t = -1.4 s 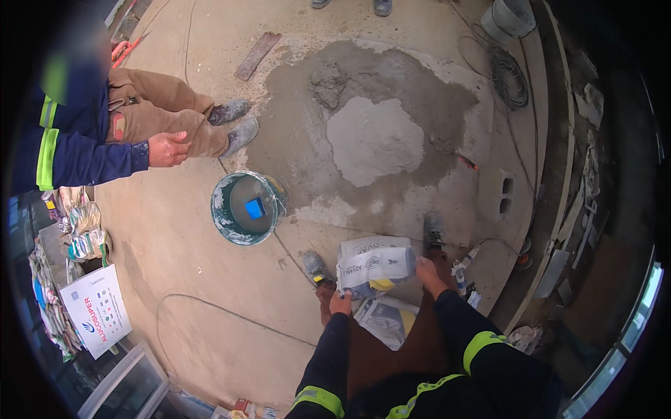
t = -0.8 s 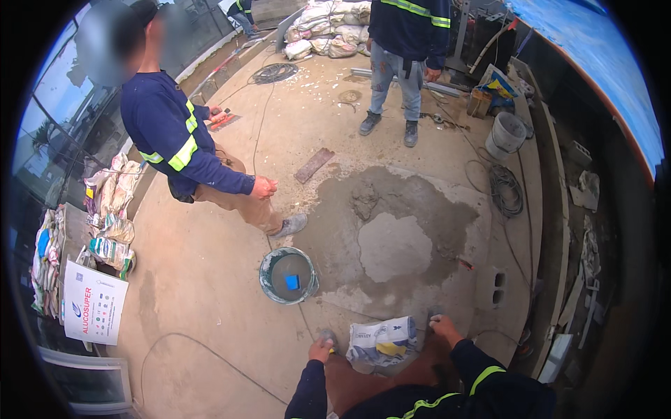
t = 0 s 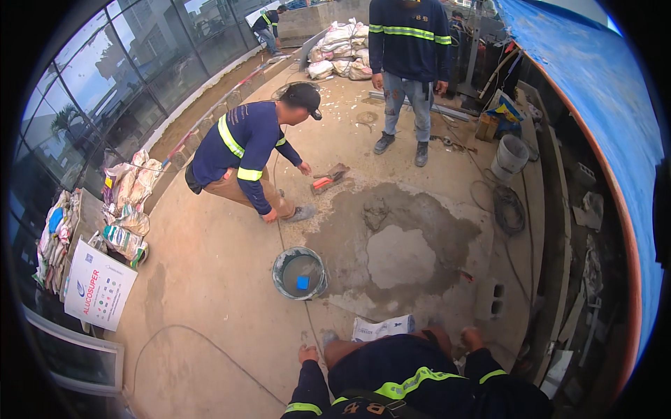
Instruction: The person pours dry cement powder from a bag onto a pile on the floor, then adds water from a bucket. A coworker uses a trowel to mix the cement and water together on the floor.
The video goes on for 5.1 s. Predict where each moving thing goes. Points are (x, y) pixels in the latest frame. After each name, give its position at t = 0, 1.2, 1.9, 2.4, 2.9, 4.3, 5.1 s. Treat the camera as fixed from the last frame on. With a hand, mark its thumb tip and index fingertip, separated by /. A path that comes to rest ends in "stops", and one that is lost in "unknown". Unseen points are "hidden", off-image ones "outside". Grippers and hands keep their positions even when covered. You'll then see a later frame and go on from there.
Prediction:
left hand: (313, 348)/(303, 343) (317, 323)/(309, 317) (355, 261)/(385, 257) (353, 294)/(347, 285) (306, 368)/(304, 370) (417, 344)/(402, 345) (414, 359)/(405, 362)
right hand: (461, 333)/(461, 334) (454, 329)/(455, 326) (373, 264)/(370, 253) (401, 271)/(371, 283) (459, 386)/(461, 385) (482, 271)/(480, 274) (446, 269)/(443, 267)

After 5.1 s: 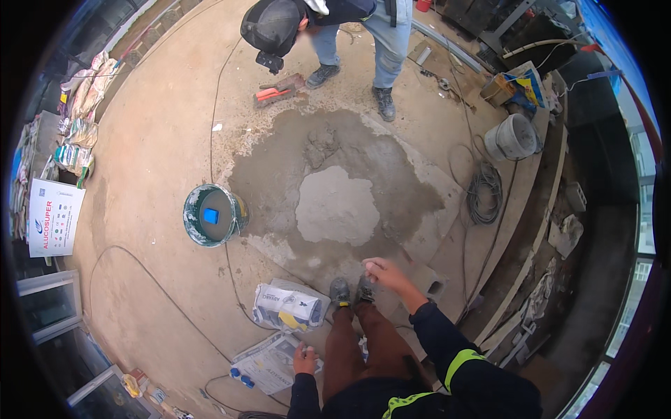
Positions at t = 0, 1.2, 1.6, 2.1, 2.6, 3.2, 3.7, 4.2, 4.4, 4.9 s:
open white cement bag with blue and yellow print: (290, 307) (290, 307) (289, 305) (291, 306) (301, 293) (332, 257) (328, 254) stops
left hand: (310, 349)/(303, 344) (261, 333)/(247, 326) (269, 319)/(258, 314) (262, 316)/(263, 316) (268, 291)/(272, 292) (309, 232)/(310, 234) (304, 245)/(300, 232) (295, 265)/(297, 248) (298, 264)/(298, 247) (301, 251)/(299, 250)
right hand: (370, 271)/(370, 261) (334, 325)/(342, 314) (306, 321)/(318, 317) (311, 328)/(315, 330) (323, 306)/(327, 305) (357, 260)/(354, 266) (354, 270)/(365, 270) (336, 291)/(341, 286) (336, 288)/(341, 284) (345, 275)/(344, 279)

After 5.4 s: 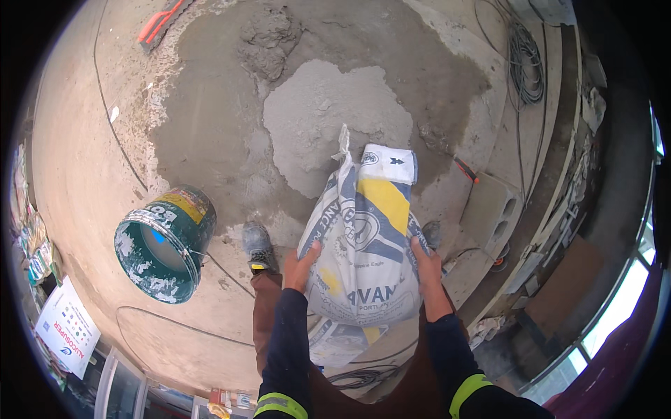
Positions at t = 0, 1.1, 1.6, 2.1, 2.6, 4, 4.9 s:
open white cement bag with blue and yellow print: (363, 236) (381, 204) (378, 192) (375, 188) (382, 182) (386, 183) (398, 194)
left hand: (316, 245)/(316, 247) (341, 237)/(340, 234) (348, 208)/(336, 206) (340, 202)/(337, 204) (334, 206)/(339, 202) (340, 171)/(344, 177) (350, 181)/(357, 191)
right hand: (416, 238)/(412, 244) (432, 207)/(432, 206) (416, 199)/(422, 176) (403, 180)/(405, 175) (429, 170)/(420, 175) (429, 143)/(427, 146) (432, 154)/(433, 152)

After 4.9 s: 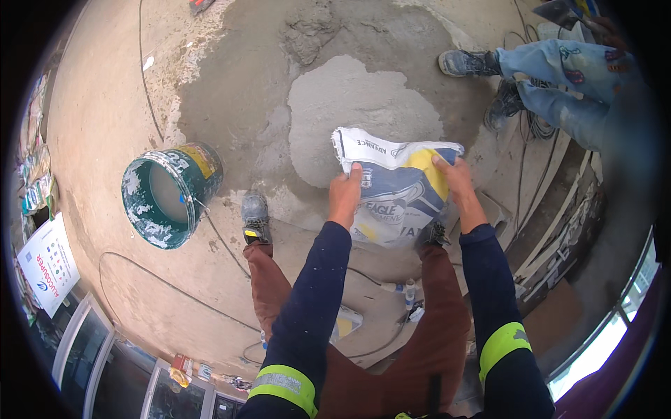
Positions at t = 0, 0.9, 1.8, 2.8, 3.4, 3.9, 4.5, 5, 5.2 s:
open white cement bag with blue and yellow print: (396, 189) (393, 206) (395, 175) (383, 179) (387, 176) (389, 179) (382, 171) (382, 168) (375, 173)
left hand: (356, 166)/(360, 178) (359, 224)/(357, 216) (363, 174)/(354, 178) (345, 168)/(344, 176) (346, 167)/(342, 168) (348, 146)/(337, 153) (348, 164)/(339, 159) stops
right hand: (434, 159)/(436, 158) (434, 199)/(434, 193) (427, 161)/(428, 156) (420, 156)/(423, 161) (406, 164)/(415, 158) (407, 174)/(414, 176) (406, 172)/(412, 171) (413, 153)/(423, 158) (409, 153)/(419, 158)

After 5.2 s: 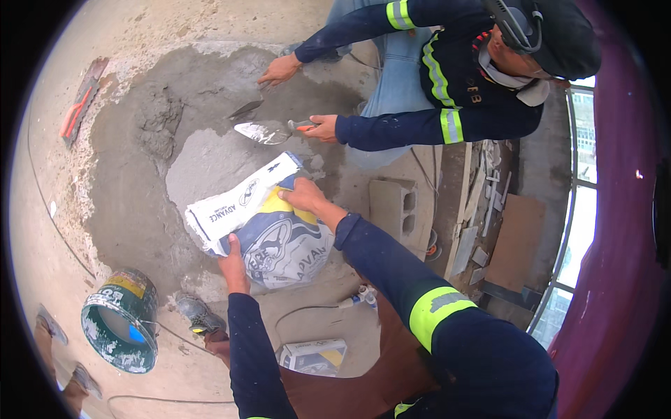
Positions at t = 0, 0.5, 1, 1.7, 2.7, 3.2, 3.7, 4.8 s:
open white cement bag with blue and yellow print: (262, 225) (293, 241) (303, 252) (304, 267) (278, 337) (272, 332) (273, 330) (274, 338)
left hand: (233, 235)/(229, 233) (285, 281)/(274, 274) (299, 304)/(287, 286) (277, 291)/(278, 285) (260, 357)/(270, 363) (261, 347)/(243, 351) (284, 350)/(274, 343) (281, 358)/(261, 345)
right hand: (281, 192)/(295, 190) (319, 227)/(317, 222) (341, 244)/(339, 232) (340, 249)/(338, 249) (313, 349)/(327, 341) (302, 341)/(313, 331) (320, 338)/(322, 330) (315, 331)/(321, 320)

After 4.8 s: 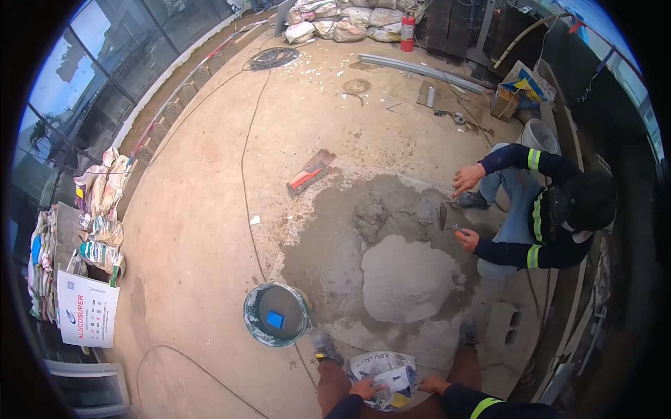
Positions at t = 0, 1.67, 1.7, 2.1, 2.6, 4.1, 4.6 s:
open white cement bag with blue and yellow print: (383, 379) (365, 348) stops
left hand: (383, 387)/(371, 378) (329, 399)/(330, 399) (330, 401)/(331, 401) (316, 401)/(313, 403) (319, 410)/(312, 409) (315, 404)/(306, 411) (318, 407)/(309, 414)
right hand: (413, 388)/(420, 385) (447, 275)/(446, 277) (446, 276)/(445, 278) (434, 298)/(434, 296) (448, 320)/(449, 317) (414, 222)/(415, 197) (405, 51)/(398, 20)

